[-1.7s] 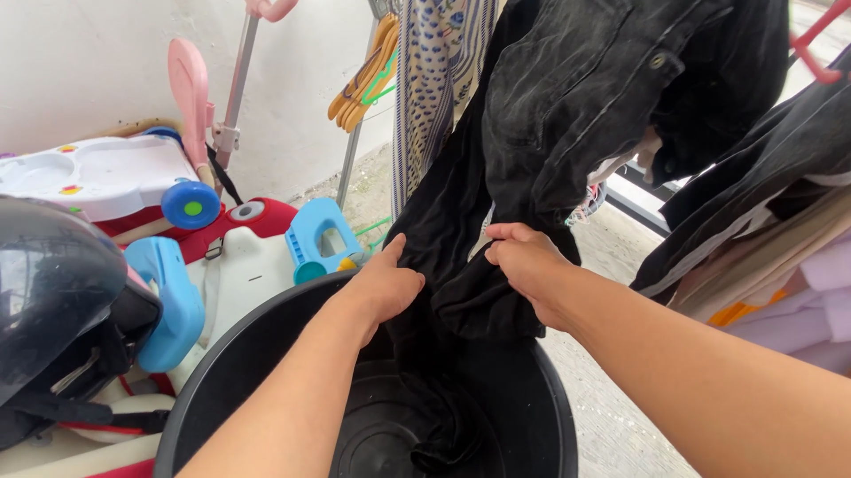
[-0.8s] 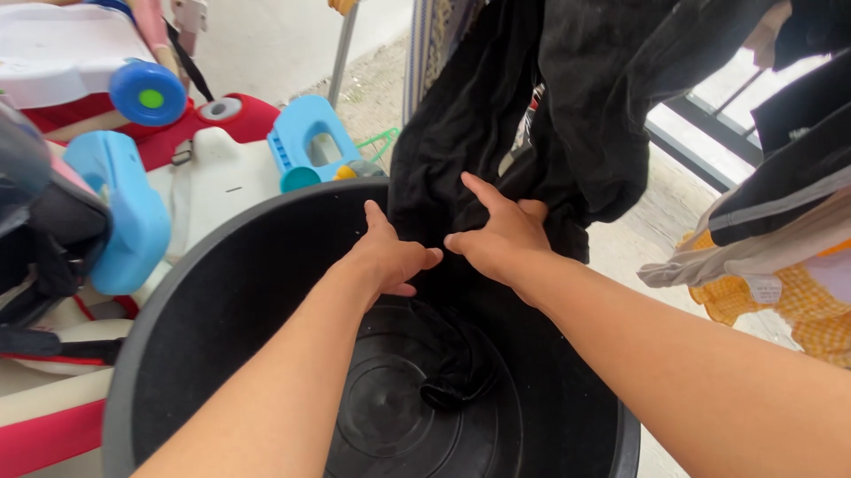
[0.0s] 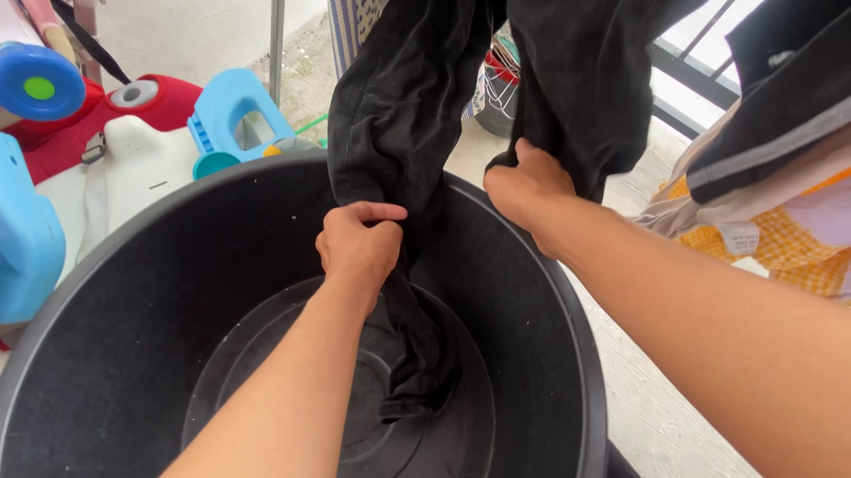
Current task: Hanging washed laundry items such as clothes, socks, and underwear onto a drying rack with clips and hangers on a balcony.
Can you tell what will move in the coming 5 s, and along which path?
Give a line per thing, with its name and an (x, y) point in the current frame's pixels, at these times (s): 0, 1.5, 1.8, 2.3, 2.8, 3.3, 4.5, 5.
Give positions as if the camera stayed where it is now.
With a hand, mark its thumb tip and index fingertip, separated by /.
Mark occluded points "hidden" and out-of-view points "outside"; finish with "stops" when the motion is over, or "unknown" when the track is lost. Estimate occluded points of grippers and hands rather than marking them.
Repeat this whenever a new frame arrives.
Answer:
black jeans: (499, 53) outside outside outside outside outside outside outside
black garment with grey seams: (785, 100) (785, 100) (785, 100) (785, 100) (785, 100) (785, 100) outside outside
beige garment on wire hanger: (745, 199) (745, 199) (745, 199) (745, 199) (745, 199) (745, 199) outside outside
left hand: (397, 231)/(391, 214) (380, 90)/(385, 97) (416, 97)/(420, 81) (424, 119)/(420, 95) (523, 52)/outside outside outside outside
right hand: (503, 187)/(525, 139) (567, 93)/(564, 117) (524, 92)/(534, 93) (492, 201)/(472, 186) (584, 132)/(587, 141) outside outside outside

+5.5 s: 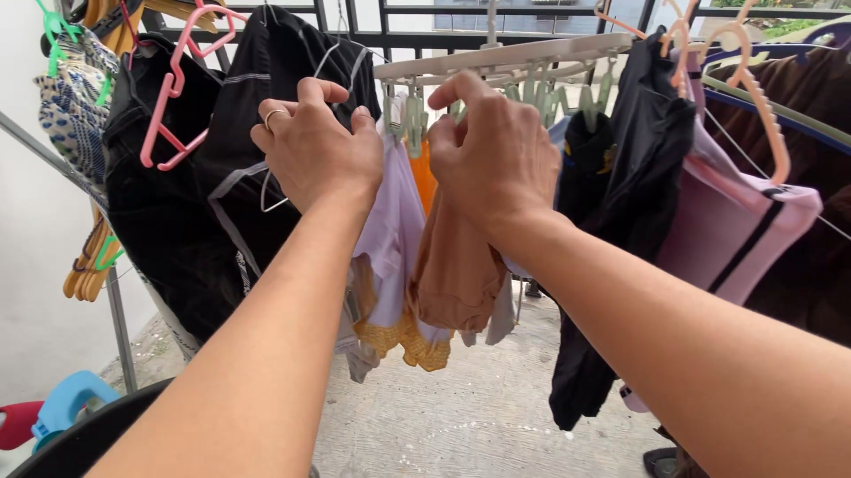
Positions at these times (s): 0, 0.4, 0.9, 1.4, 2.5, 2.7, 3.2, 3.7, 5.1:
round clip hanger with small laundry: (479, 153) (490, 132) (486, 145) (460, 146) (491, 132) stops
black leggings on peach hanger: (632, 212) (632, 212) (632, 212) (632, 212) (632, 212) (641, 234) (616, 227) (615, 218) (597, 180)
pink garment on peach hanger: (725, 226) (725, 226) (725, 226) (725, 226) (748, 240) (741, 218) (741, 218) (721, 220) (795, 221)
left hand: (360, 119)/(334, 99) (463, 97)/(428, 47) (445, 76)/(422, 72) (434, 78)/(404, 50) (691, 126)/(620, 112) (705, 149)/(648, 147) (604, 121)/(596, 106) (604, 104)/(592, 99) (788, 119)/(726, 82)
right hand: (451, 127)/(443, 107) (530, 101)/(578, 28) (522, 58)/(521, 73) (500, 64)/(495, 89) (700, 150)/(728, 95) (688, 152)/(692, 101) (701, 158)/(657, 94) (729, 141)/(711, 82) (828, 157)/outside

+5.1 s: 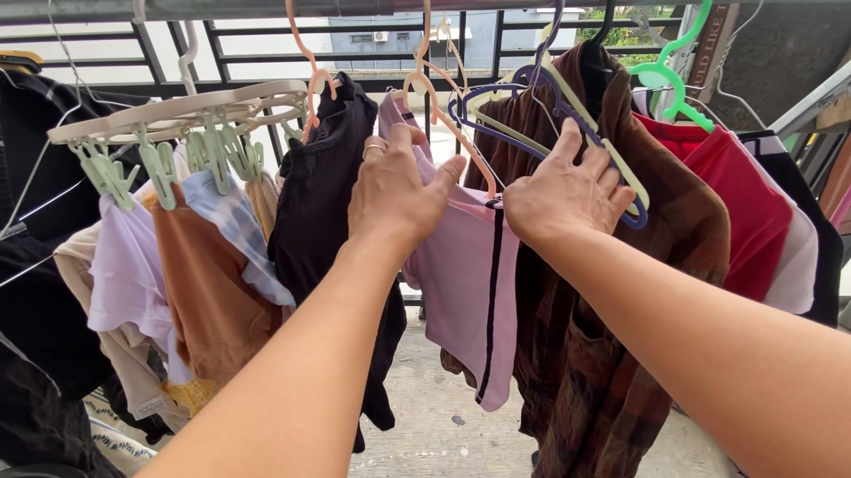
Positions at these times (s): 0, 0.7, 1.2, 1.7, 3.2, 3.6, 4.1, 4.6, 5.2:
black jeans: (33, 418) (33, 418) (33, 418) (33, 418) outside outside outside stops
pink garment on peach hanger: (459, 252) (423, 228) (401, 239) (374, 238) hidden hidden hidden hidden hidden
bunch of blue, cream and wire hangers: (552, 126) (527, 132) (553, 136) (553, 136) hidden hidden hidden hidden hidden
left hand: (457, 164)/(414, 137) (400, 204)/(410, 192) (357, 187)/(361, 184) (129, 190)/(128, 203) outside outside outside outside outside
right hand: (520, 187)/(582, 122) (526, 215)/(518, 185) (446, 200)/(450, 127) (226, 217)/(207, 191) outside/(22, 282) outside/(2, 282) outside outside outside

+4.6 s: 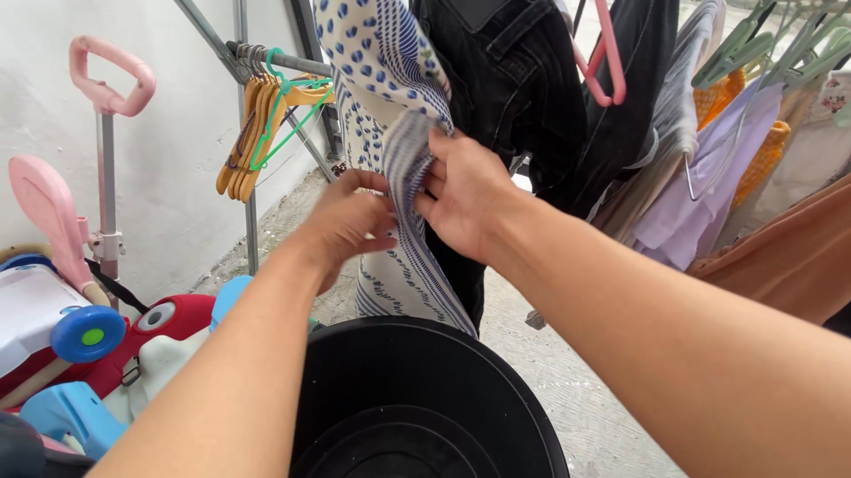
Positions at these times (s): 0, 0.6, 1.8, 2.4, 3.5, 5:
black jeans: (492, 113) (492, 113) (492, 113) (492, 113) (492, 113) (444, 96)
blue and white patterned pants: (396, 166) (352, 166) (390, 176) (388, 161) (373, 104) (333, 120)
left hand: (392, 219)/(391, 190) (280, 209)/(252, 222) (380, 187)/(383, 185) (389, 146)/(364, 121) outside outside
right hand: (438, 131)/(415, 128) (409, 92)/(397, 68) (426, 181)/(441, 123) (417, 157)/(413, 94) (427, 25)/outside (454, 47)/outside

